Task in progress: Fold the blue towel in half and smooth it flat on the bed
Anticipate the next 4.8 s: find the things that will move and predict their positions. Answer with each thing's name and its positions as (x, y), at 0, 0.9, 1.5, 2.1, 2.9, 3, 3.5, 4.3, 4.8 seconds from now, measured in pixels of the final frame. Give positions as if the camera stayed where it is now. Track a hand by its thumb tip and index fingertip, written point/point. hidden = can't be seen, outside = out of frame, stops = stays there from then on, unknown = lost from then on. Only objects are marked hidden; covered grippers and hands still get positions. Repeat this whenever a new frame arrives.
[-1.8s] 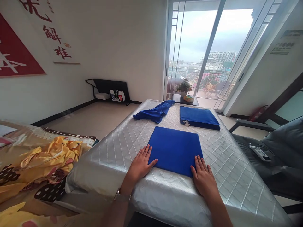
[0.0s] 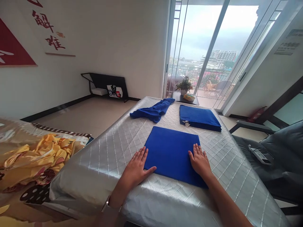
left hand: (154, 168)/(148, 149) (196, 159)/(192, 146) (159, 148)/(154, 138) stops
right hand: (190, 152)/(194, 145) (191, 154)/(194, 146) (191, 153)/(194, 146) (191, 141)/(194, 136) (189, 141)/(193, 136) unknown

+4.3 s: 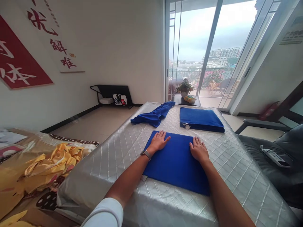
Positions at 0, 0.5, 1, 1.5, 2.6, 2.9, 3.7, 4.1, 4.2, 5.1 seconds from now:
left hand: (170, 138)/(166, 132) (164, 136)/(159, 131) (165, 136)/(160, 130) (164, 136)/(159, 131) (173, 136)/(166, 130) (197, 148)/(194, 141) (163, 140)/(158, 133) stops

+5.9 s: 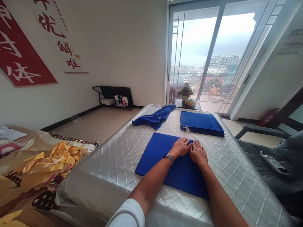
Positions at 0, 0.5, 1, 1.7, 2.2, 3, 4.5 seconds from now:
left hand: (193, 145)/(190, 140) (164, 138)/(161, 133) (165, 138)/(161, 133) (165, 138)/(161, 133) (164, 138)/(161, 133) (180, 140)/(175, 135) (163, 138)/(158, 133)

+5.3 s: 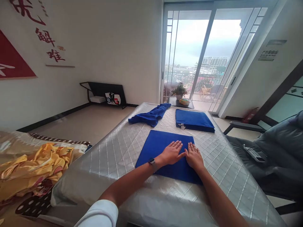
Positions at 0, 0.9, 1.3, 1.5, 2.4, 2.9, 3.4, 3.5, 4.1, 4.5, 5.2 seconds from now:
left hand: (184, 153)/(181, 144) (155, 158)/(150, 147) (153, 158)/(151, 147) (154, 158)/(153, 146) (153, 167)/(151, 153) (155, 170)/(150, 153) unknown
right hand: (186, 151)/(188, 144) (188, 156)/(190, 149) (188, 177)/(190, 165) (188, 176)/(190, 165) (188, 177)/(190, 165) (189, 176)/(191, 165) (189, 177)/(191, 165) (189, 177)/(191, 165) (189, 176)/(190, 165) (189, 176)/(190, 164) (188, 173)/(190, 163)

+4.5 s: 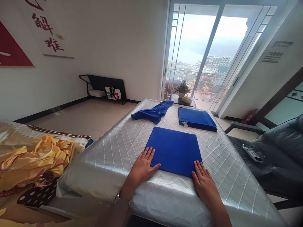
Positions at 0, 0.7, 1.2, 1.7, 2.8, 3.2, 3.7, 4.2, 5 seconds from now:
left hand: (160, 164)/(155, 149) (160, 164)/(155, 149) (160, 165)/(155, 149) (159, 165)/(155, 149) (177, 149)/(173, 140) (159, 142)/(154, 135) (158, 141)/(153, 134) (156, 139)/(153, 133) (187, 141)/(183, 134)
right hand: (193, 172)/(194, 161) (192, 170)/(193, 160) (188, 148)/(190, 142) (189, 149)/(191, 143) (190, 149)/(192, 143) (190, 149)/(192, 143) (189, 139)/(191, 135) stops

